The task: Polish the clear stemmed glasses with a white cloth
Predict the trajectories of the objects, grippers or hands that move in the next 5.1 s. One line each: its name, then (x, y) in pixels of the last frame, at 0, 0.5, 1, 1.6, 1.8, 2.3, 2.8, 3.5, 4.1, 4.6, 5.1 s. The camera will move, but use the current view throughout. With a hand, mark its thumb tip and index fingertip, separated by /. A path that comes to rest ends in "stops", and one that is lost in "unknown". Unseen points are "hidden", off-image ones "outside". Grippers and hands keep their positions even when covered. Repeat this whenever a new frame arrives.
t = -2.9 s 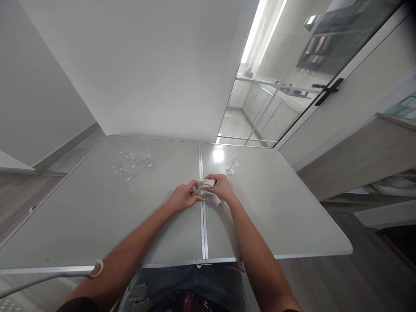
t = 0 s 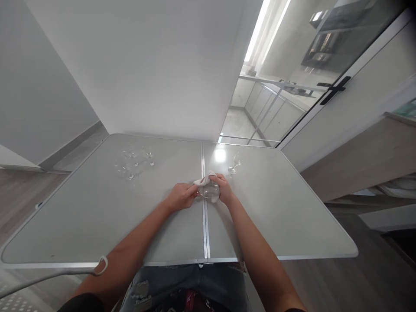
white cloth: (207, 185) (208, 173) (206, 181) (208, 184) (207, 181) (205, 179) (210, 183) (197, 187) (198, 193) (194, 199) (204, 197)
clear stemmed glass: (207, 192) (201, 177) (203, 187) (203, 181) (201, 177) (201, 185) (204, 177) (194, 175) (192, 173) (189, 175) (192, 176)
left hand: (197, 193)/(194, 195) (198, 179)/(188, 180) (198, 192)/(198, 190) (201, 184)/(194, 179) (199, 180)/(195, 177) (199, 191)/(199, 189) (202, 184)/(197, 179) (197, 179)/(196, 177) (192, 175)/(188, 176) (190, 177)/(183, 167) (190, 179)/(191, 166)
right hand: (210, 177)/(206, 183) (212, 172)/(211, 160) (205, 182)/(201, 184) (216, 168)/(202, 171) (217, 169)/(203, 168) (203, 180)/(200, 179) (220, 168)/(210, 169) (199, 177)/(197, 181) (196, 182)/(196, 186) (191, 191)/(192, 190) (198, 184)/(197, 190)

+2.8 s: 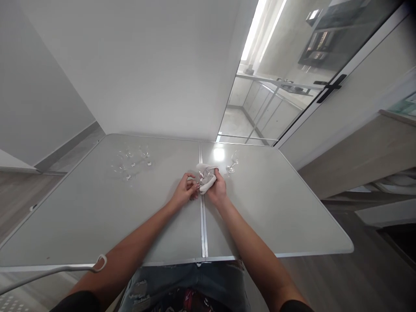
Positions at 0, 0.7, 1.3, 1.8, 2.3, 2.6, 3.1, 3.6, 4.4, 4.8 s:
white cloth: (208, 182) (195, 187) (196, 193) (192, 199) (201, 196) (198, 187) (197, 194) (196, 192) stops
clear stemmed glass: (202, 177) (192, 174) (190, 173) (186, 174) (190, 176) (189, 176) (188, 173) (190, 174) (187, 174) (191, 174)
left hand: (200, 183)/(195, 179) (195, 179)/(194, 176) (190, 175)/(185, 176) (187, 176)/(180, 166) (187, 179)/(188, 165) (191, 178)/(185, 166) (189, 176)/(187, 166) (189, 177)/(190, 167) (189, 177)/(187, 167) (192, 179)/(192, 167)
right hand: (217, 167)/(208, 168) (197, 177)/(195, 180) (194, 182)/(194, 185) (189, 191)/(189, 189) (195, 184)/(195, 189) stops

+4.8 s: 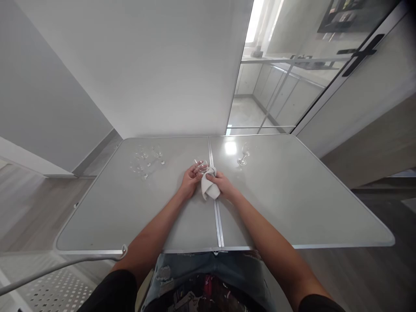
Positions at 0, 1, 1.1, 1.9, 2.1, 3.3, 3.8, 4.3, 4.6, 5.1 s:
clear stemmed glass: (202, 169) (198, 171) (198, 171) (192, 172) (190, 173) stops
left hand: (202, 174)/(202, 163) (200, 173)/(198, 164) (198, 173)/(198, 163) (203, 173)/(196, 169) (200, 171)/(194, 169) (198, 169)/(190, 168) (197, 168)/(189, 167) (195, 168)/(187, 165) (199, 170)/(190, 167) (199, 170)/(191, 167)

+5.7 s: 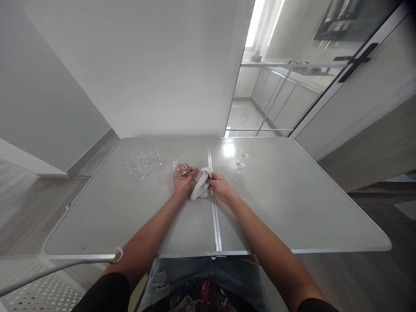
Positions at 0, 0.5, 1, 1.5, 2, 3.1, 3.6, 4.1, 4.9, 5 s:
white cloth: (201, 185) (202, 177) (204, 179) (214, 191) (214, 196) (256, 181) (255, 179) (255, 180) (262, 189) (259, 187)
clear stemmed glass: (186, 172) (188, 170) (190, 171) (193, 171) (203, 173) (260, 166) (258, 165) (257, 165) (259, 158) (259, 158)
clear stemmed glass: (159, 156) (159, 156) (159, 156) (159, 156) (159, 156) (159, 156) (159, 156) (159, 156) (165, 154) (178, 158)
left hand: (198, 171)/(189, 169) (199, 172)/(192, 169) (201, 175)/(194, 171) (197, 171)/(196, 167) (206, 179)/(204, 175) (191, 169)/(194, 173) (179, 168)/(183, 170) (167, 169)/(158, 164) (172, 155)/(167, 153) (184, 160)/(179, 156)
right hand: (204, 179)/(203, 178) (205, 178)/(200, 168) (204, 177)/(200, 173) (212, 173)/(211, 183) (204, 181)/(203, 185) (259, 165)/(258, 166) (257, 167)/(258, 167) (258, 169)/(261, 163) (256, 176)/(257, 175) (253, 178)/(251, 174)

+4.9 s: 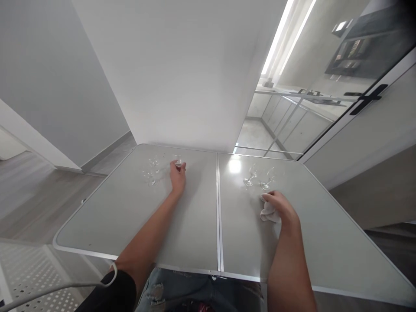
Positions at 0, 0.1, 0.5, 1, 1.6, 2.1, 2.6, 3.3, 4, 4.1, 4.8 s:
white cloth: (269, 210) (266, 208) (234, 191) (228, 196) (231, 185) (219, 187) (219, 193) (225, 190) (223, 191) (225, 191) (220, 191)
clear stemmed glass: (178, 163) (190, 168) (210, 188) (209, 184) (210, 186) (213, 191) (215, 194) (220, 191) (218, 192) (219, 192) (216, 192)
left hand: (184, 164)/(180, 162) (195, 170)/(191, 166) (212, 194)/(207, 184) (211, 191)/(206, 182) (211, 191)/(207, 182) (212, 198)/(210, 187) (216, 202)/(213, 198) (215, 197)/(212, 186) stops
right hand: (263, 196)/(265, 195) (261, 198)/(258, 193) (237, 182)/(238, 182) (231, 185)/(228, 183) (240, 183)/(247, 190) (222, 192)/(220, 176) (227, 189)/(219, 177) (236, 180)/(225, 175) (233, 180)/(222, 176) (235, 179)/(224, 176) (227, 185)/(228, 193)

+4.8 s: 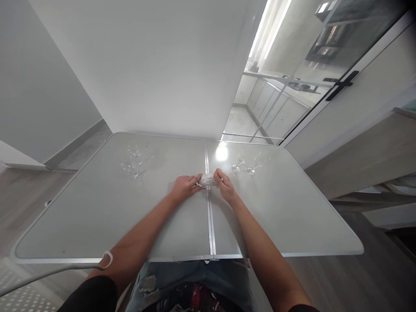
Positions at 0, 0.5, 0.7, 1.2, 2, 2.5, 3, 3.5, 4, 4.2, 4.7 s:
white cloth: (209, 180) (215, 176) (209, 177) (210, 181) (212, 181) (213, 182) (223, 165) (204, 178) (209, 163) (206, 166) (213, 184)
clear stemmed glass: (205, 181) (206, 179) (205, 179) (206, 182) (207, 185) (207, 185) (207, 177) (210, 189) (200, 175) (203, 180) (206, 184)
left hand: (204, 187)/(201, 176) (204, 186)/(201, 175) (206, 186)/(202, 177) (205, 188)/(201, 190) (205, 184)/(202, 194) (206, 186)/(202, 193) (203, 183)/(203, 176) (204, 192)/(207, 185) (197, 177)/(197, 172) (200, 184)/(201, 182) (202, 188)/(204, 181)
right hand: (217, 173)/(217, 181) (223, 168)/(224, 175) (220, 169)/(220, 176) (217, 173)/(219, 179) (220, 172)/(222, 178) (218, 171)/(220, 178) (224, 168)/(228, 160) (216, 175)/(209, 176) (215, 177)/(208, 170) (209, 182)/(199, 179) (213, 174)/(208, 177)

